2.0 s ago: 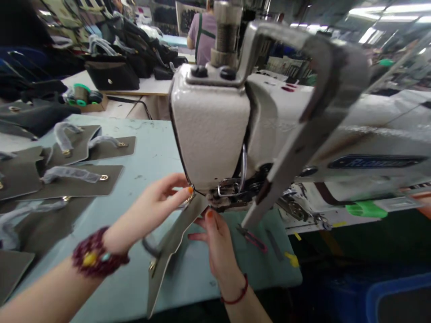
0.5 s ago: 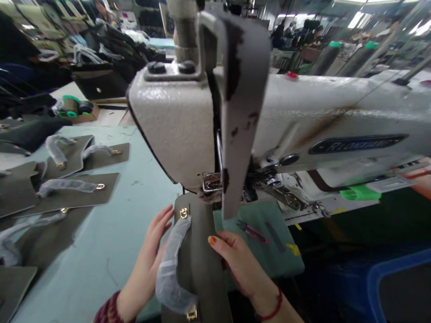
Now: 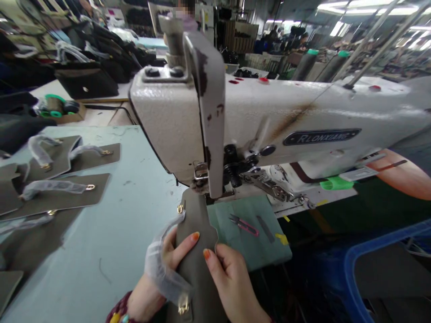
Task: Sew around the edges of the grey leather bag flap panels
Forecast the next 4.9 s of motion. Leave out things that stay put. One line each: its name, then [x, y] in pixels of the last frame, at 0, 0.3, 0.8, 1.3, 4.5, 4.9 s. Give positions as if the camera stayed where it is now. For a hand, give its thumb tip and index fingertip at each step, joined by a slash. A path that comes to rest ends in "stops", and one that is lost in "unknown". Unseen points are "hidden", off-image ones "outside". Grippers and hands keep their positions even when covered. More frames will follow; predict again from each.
grey leather flap panel with wrapped handle: [195, 258] [195, 251] [191, 234] [186, 222] [183, 217] [186, 217]
left hand: [199, 230]/[200, 224] [200, 225]/[196, 214] [198, 203]/[193, 195] [195, 191]/[194, 189] unknown
right hand: [208, 249]/[217, 271] [207, 242]/[215, 264] [204, 223]/[210, 243] [201, 212]/[201, 230] [198, 200]/[195, 214] [200, 200]/[198, 215]

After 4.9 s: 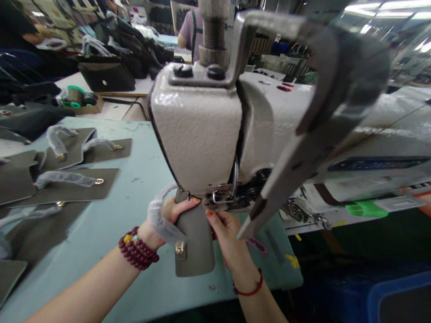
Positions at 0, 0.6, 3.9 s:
grey leather flap panel with wrapped handle: [192, 229] [193, 230] [191, 218]

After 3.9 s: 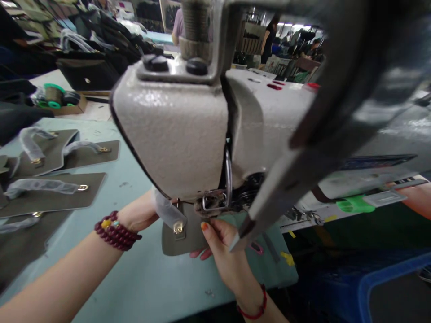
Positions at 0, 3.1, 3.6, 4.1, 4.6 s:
grey leather flap panel with wrapped handle: [183, 223] [157, 228] [164, 227] [148, 239] [146, 236]
left hand: [176, 194]/[182, 193] [207, 221]/[209, 221] [178, 244]/[182, 204] [189, 235]/[194, 206] [191, 226]/[191, 210]
right hand: [202, 223]/[200, 238] [216, 224]/[210, 236] [199, 216]/[202, 238] [206, 214]/[205, 235] [206, 217]/[201, 236]

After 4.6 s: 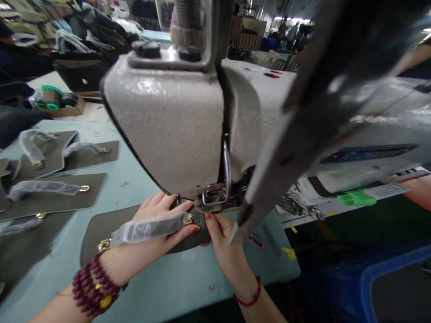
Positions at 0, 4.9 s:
grey leather flap panel with wrapped handle: [148, 233] [158, 251]
right hand: [207, 214]/[203, 233] [193, 208]/[185, 222]

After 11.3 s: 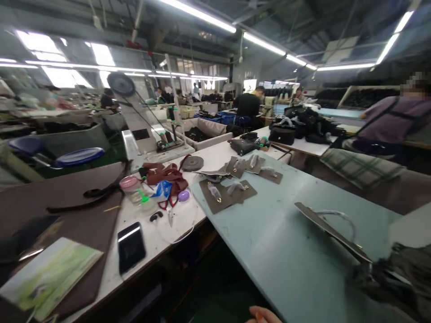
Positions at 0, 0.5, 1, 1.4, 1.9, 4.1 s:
grey leather flap panel with wrapped handle: [215, 195] [215, 196] [261, 257] outside [298, 282] outside

